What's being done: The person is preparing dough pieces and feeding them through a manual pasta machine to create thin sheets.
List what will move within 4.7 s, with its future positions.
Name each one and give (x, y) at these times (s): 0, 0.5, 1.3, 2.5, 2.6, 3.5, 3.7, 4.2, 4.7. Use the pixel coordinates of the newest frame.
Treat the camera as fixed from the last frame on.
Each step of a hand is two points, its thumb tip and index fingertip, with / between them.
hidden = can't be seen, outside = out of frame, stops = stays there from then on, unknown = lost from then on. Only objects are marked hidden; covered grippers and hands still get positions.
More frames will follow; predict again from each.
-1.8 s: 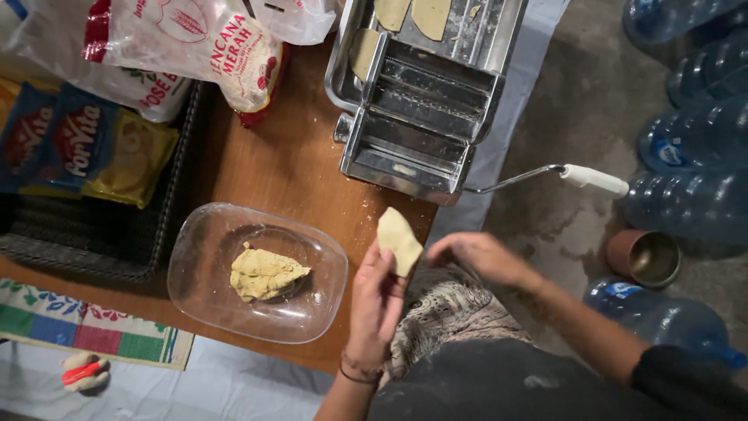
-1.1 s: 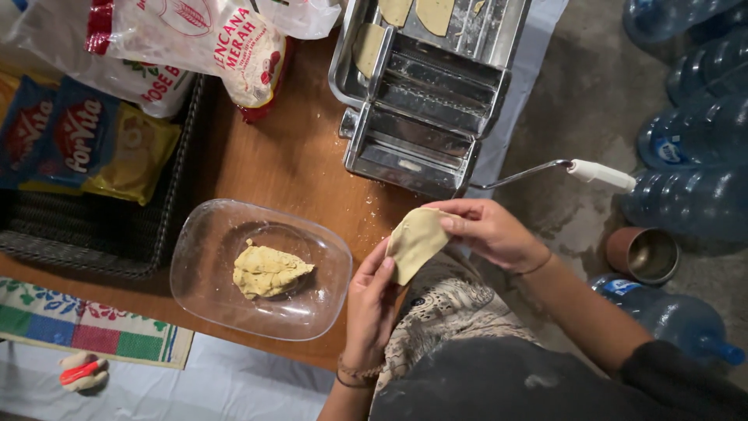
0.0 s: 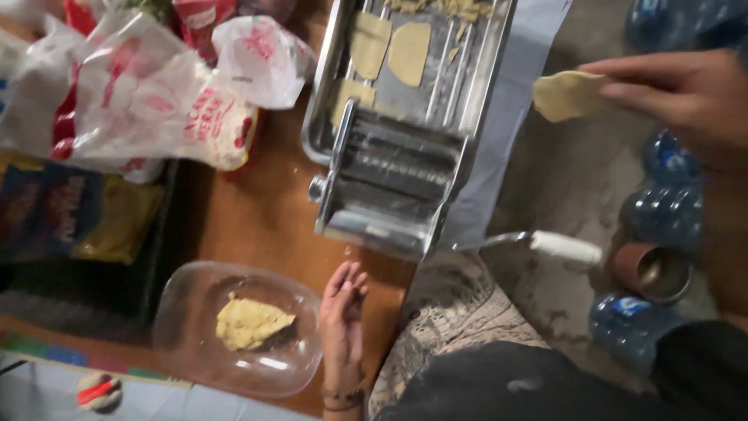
flattened dough sheet: (568, 95) (467, 67) (397, 118) stops
left hand: (350, 287)/(346, 266) (349, 279)/(341, 264) (366, 284)/(358, 273) (372, 287)/(363, 273) (373, 286)/(363, 272) (302, 247)/(320, 244) (303, 217)/(309, 215) (319, 195)/(315, 200) (324, 206)/(320, 203)
right hand: (601, 92)/(585, 68) (476, 64)/(460, 55) (406, 108)/(388, 103) (453, 28)/(453, 29) (453, 34)/(444, 35) (419, 110)/(407, 108) (406, 139)/(390, 112) (401, 140)/(387, 112) (411, 142)/(394, 114)

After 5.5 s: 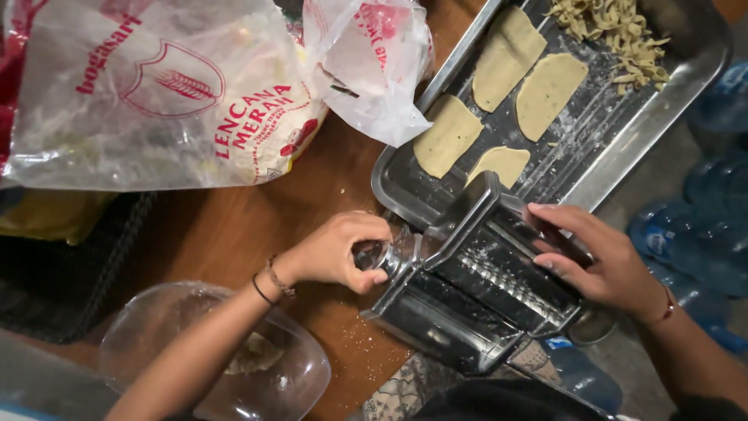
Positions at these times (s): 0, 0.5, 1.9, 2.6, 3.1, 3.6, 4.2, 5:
left hand: (385, 279)/(371, 253) (377, 283)/(378, 255) (371, 288)/(373, 256) (371, 292)/(388, 246) (339, 339)/(333, 298) (338, 396)/(345, 373) (339, 394)/(345, 371) (363, 380)/(366, 360)
right hand: (541, 262)/(537, 211) (539, 268)/(537, 215) (539, 272)/(535, 218) (540, 267)/(535, 215) (447, 234)/(413, 203) (379, 286)/(387, 254) (381, 282)/(393, 251) (446, 272)/(382, 245)

